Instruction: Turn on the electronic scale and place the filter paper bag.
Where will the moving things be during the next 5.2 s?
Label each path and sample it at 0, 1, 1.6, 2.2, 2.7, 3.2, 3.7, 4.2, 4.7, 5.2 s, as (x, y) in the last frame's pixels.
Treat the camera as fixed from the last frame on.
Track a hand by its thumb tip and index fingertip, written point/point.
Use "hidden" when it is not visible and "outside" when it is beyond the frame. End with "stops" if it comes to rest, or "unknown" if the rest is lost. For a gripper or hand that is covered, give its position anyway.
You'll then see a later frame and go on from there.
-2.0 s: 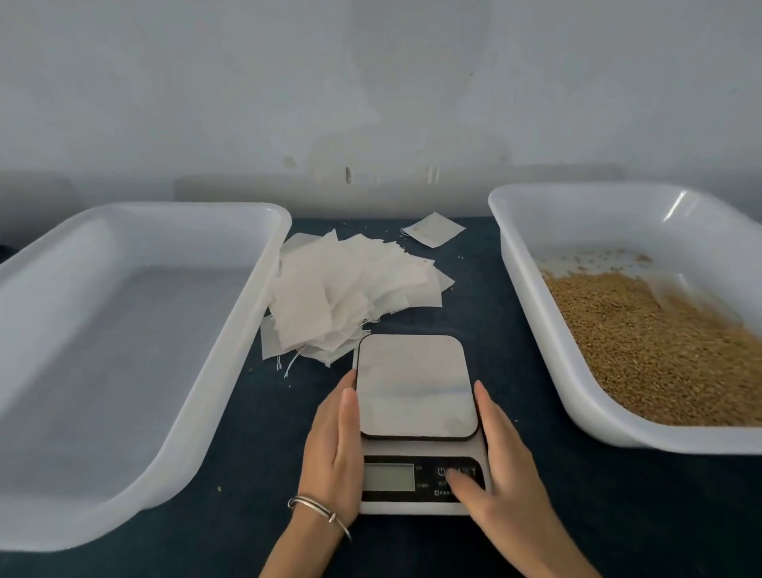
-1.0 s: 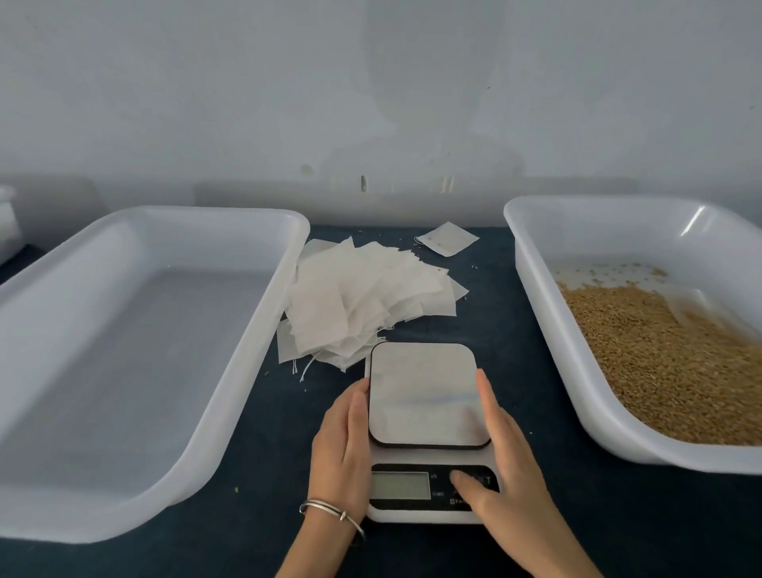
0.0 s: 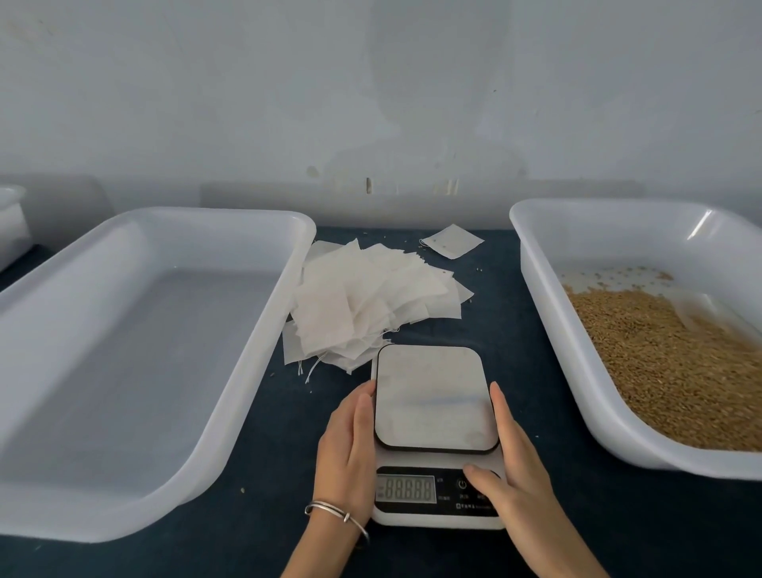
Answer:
white filter paper bag: (323, 318) (327, 320) (327, 308) (427, 346) (411, 348) (410, 342) (424, 335) (426, 345) stops
left hand: (363, 394)/(385, 375) (328, 350)/(325, 339) (311, 338)/(315, 343) (461, 385)/(440, 403) (460, 376)/(446, 403) (449, 371)/(438, 399) (453, 389)/(443, 382) (445, 386)/(452, 356) (431, 387)/(451, 366) (446, 383)/(466, 374)
right hand: (459, 465)/(487, 380) (545, 418)/(531, 393) (544, 424)/(535, 395) (445, 373)/(438, 353) (452, 353)/(428, 363) (443, 364)/(422, 363) (428, 360)/(428, 358) (443, 379)/(421, 375) (443, 369)/(433, 350) (456, 382)/(431, 407)

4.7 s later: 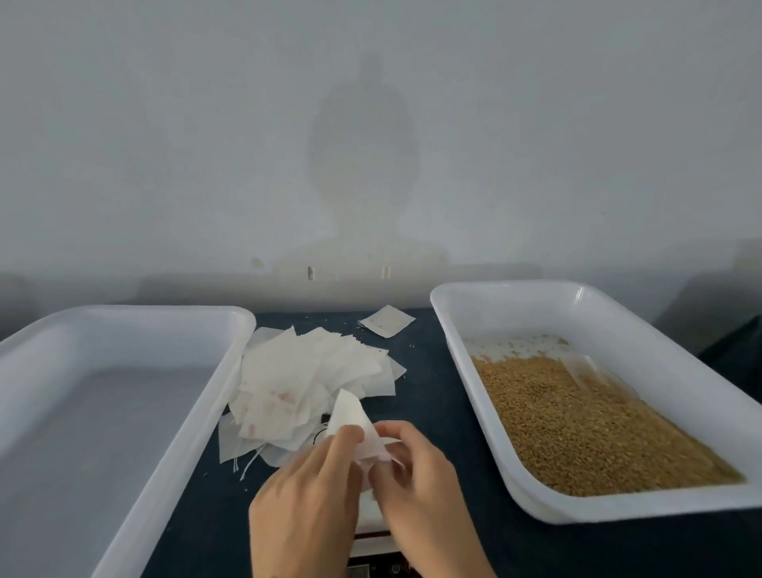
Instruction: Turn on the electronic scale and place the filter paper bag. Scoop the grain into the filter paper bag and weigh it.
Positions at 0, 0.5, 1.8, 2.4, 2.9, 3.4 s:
white filter paper bag: (351, 425) (346, 430) (344, 420) (354, 446) (337, 447) (344, 443)
clear plastic scoop: (605, 384) (605, 384) (595, 376) (604, 406) (604, 384) (613, 410)
left hand: (356, 470)/(370, 448) (363, 465)/(382, 454) (368, 423)/(362, 411) (375, 450)/(371, 433) (364, 454)/(356, 420) (358, 449)/(369, 424)
right hand: (366, 451)/(356, 433) (380, 462)/(355, 490) (557, 386)/(580, 351) (582, 405)/(586, 364) (649, 418)/(629, 394) (656, 425)/(631, 419)

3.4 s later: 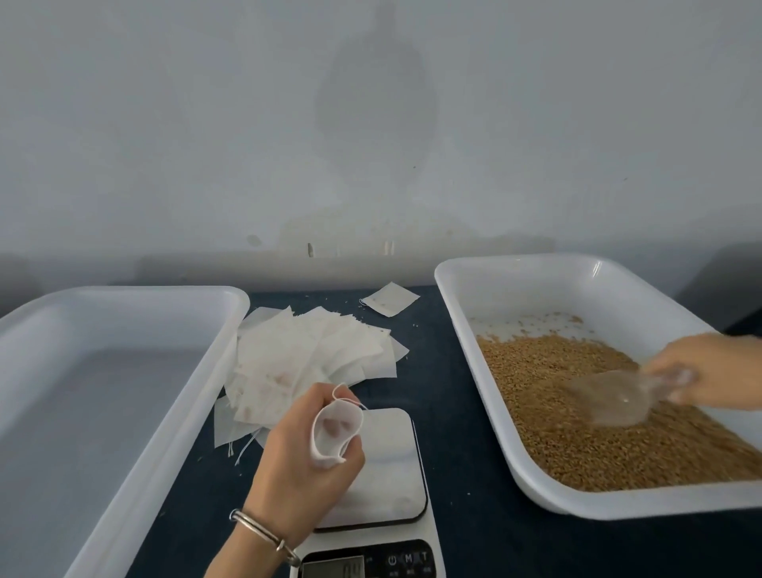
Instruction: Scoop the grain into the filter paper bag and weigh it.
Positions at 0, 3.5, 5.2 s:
white filter paper bag: (336, 433) hidden (340, 403)
clear plastic scoop: (631, 394) hidden (423, 341)

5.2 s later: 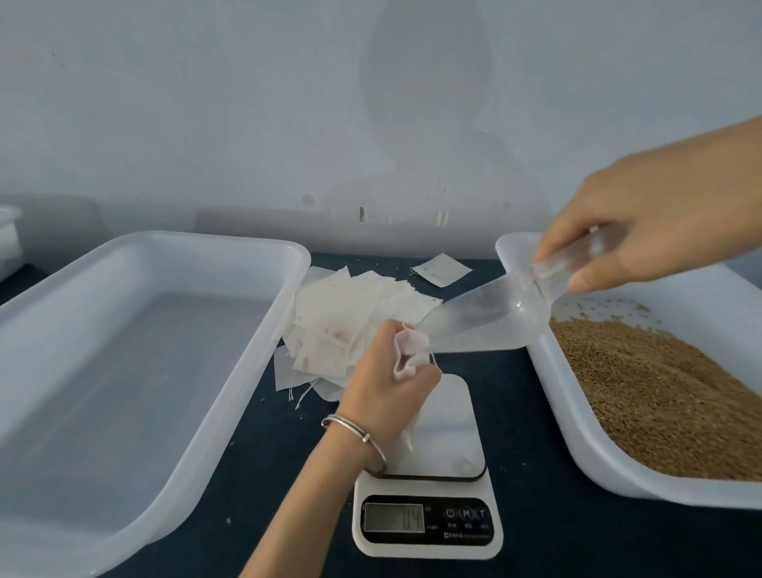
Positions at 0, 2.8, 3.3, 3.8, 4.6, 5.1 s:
white filter paper bag: (411, 360) (485, 415) (446, 408) (460, 417) (457, 424) (458, 417)
clear plastic scoop: (518, 303) (668, 381) (647, 387) (611, 396) (567, 378) (562, 369)
left hand: (429, 363)/(422, 351) (505, 373)/(478, 381) (443, 367)/(446, 364) (446, 381)/(452, 392) (443, 382)/(447, 394) (440, 382)/(444, 395)
right hand: (564, 294)/(517, 289) (701, 407)/(682, 396) unknown

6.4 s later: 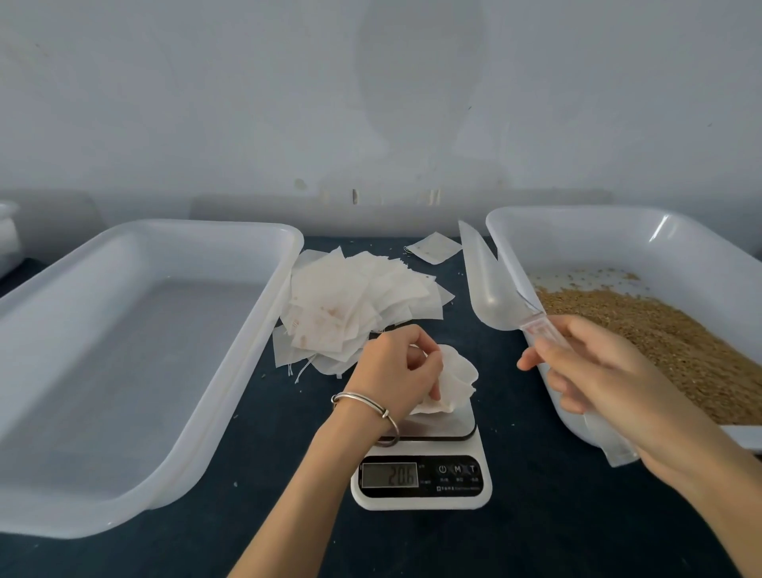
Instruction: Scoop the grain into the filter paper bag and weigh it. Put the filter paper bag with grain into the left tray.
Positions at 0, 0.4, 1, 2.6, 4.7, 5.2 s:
clear plastic scoop: (518, 307) (520, 309) (520, 310) (593, 257) hidden hidden
left hand: (436, 352)/(438, 362) (445, 352)/(445, 362) (448, 353)/(448, 364) (323, 324)/(340, 332) unknown
right hand: (531, 335)/(514, 328) (533, 336)/(515, 329) (535, 337)/(517, 328) (627, 277)/(598, 274) unknown

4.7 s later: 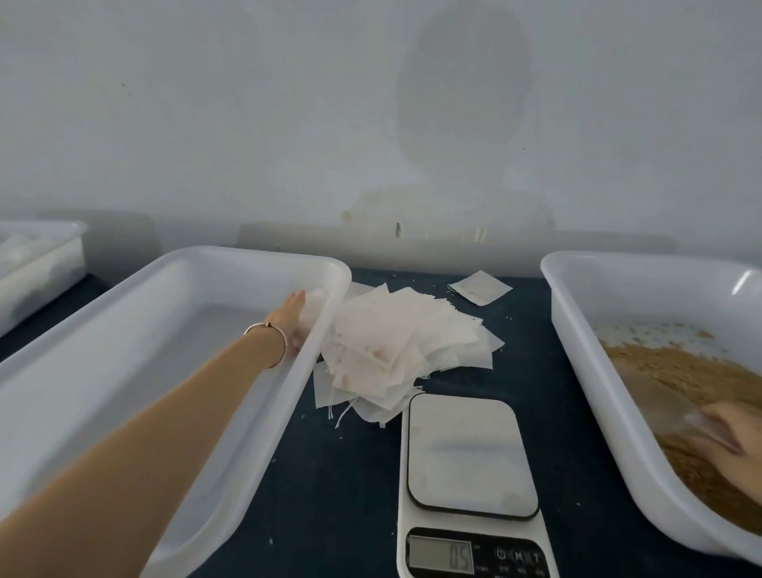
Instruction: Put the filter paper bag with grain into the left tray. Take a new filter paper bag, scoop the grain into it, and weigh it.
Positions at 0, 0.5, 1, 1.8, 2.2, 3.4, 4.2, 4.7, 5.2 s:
white filter paper bag: hidden hidden (376, 328) (376, 328) (379, 333) (407, 359) (458, 404) (440, 407) (462, 435)
clear plastic scoop: hidden hidden hidden (652, 452) (661, 465) stops
empty white plastic tray: (169, 400) hidden hidden (137, 412) stops
white plastic tray of grain: (710, 403) (710, 403) (705, 418) (698, 442) (716, 452) stops

